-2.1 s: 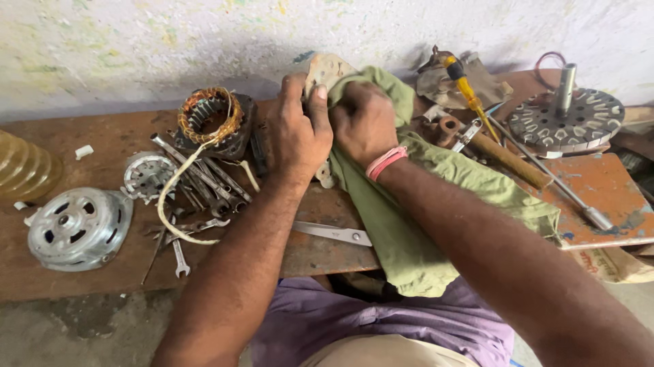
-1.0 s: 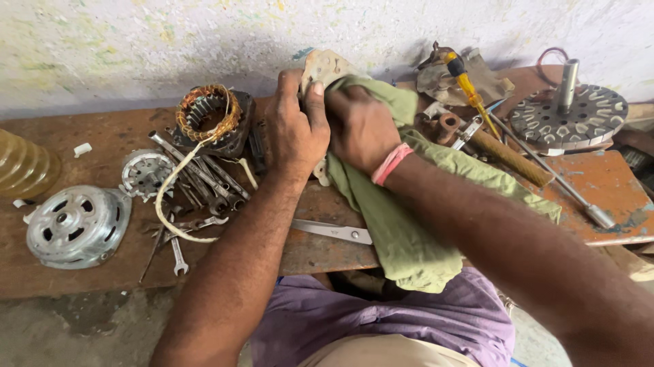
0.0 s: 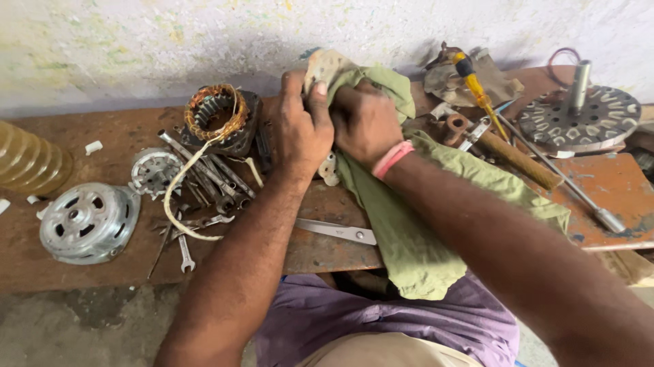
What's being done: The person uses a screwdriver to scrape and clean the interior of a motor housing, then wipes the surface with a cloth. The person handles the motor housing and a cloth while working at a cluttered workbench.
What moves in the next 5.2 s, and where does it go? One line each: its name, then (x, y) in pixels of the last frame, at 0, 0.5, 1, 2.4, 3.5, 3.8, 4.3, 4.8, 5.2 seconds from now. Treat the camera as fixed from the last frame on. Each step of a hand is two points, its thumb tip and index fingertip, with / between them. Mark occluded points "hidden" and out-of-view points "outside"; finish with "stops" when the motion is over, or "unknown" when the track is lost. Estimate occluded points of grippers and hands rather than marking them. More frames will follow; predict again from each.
green cloth: (416, 206) (505, 157) (521, 190) (540, 151) stops
yellow and black screwdriver: (478, 93) (478, 93) (478, 93) (442, 35) (411, 109) (416, 107) (418, 118) (414, 117) (407, 126)
left hand: (321, 87)/(311, 78) (315, 84)/(306, 80) (305, 81)/(294, 74) (350, 98)/(351, 101) (312, 113)/(288, 88) (312, 113)/(287, 88) (312, 114)/(286, 88) (313, 114)/(289, 90) (313, 115)/(292, 90)
right hand: (338, 111)/(337, 108) (507, 79)/(505, 84) (551, 62)/(561, 58) (439, 46)/(427, 37) (374, 111)/(382, 106) (378, 109)/(385, 108) (380, 118)/(384, 118) stops

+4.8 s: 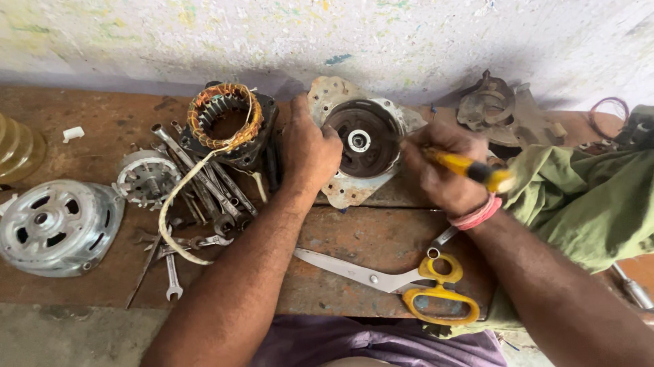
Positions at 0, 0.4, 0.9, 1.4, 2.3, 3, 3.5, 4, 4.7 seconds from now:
yellow and black screwdriver: (453, 162) (443, 171) (444, 179) (433, 171) (439, 187) (440, 189) (420, 178) (432, 169) (429, 166)
right hand: (407, 148)/(411, 148) (408, 150)/(412, 150) (406, 161)/(409, 160) (404, 157)/(405, 154) (401, 168)/(405, 166) (401, 170)/(403, 166) (399, 163)/(401, 157) (402, 157)/(408, 154) (401, 156)/(407, 151)

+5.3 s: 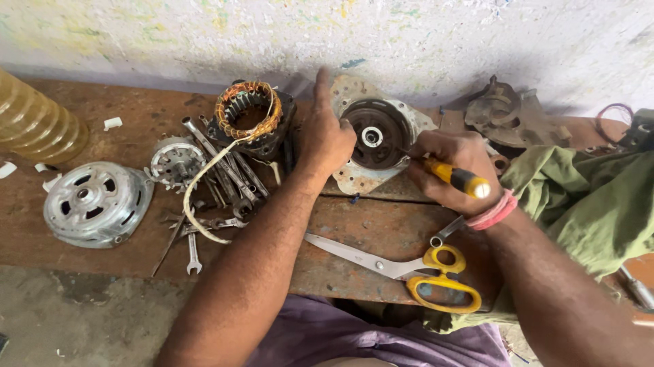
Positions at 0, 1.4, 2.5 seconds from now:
yellow and black screwdriver: (441, 170) (423, 164) (422, 154)
left hand: (344, 126)/(325, 75) (349, 130)/(337, 102) (347, 134)/(337, 107)
right hand: (414, 168)/(422, 160) (407, 153)/(409, 148) (403, 147)/(409, 146)

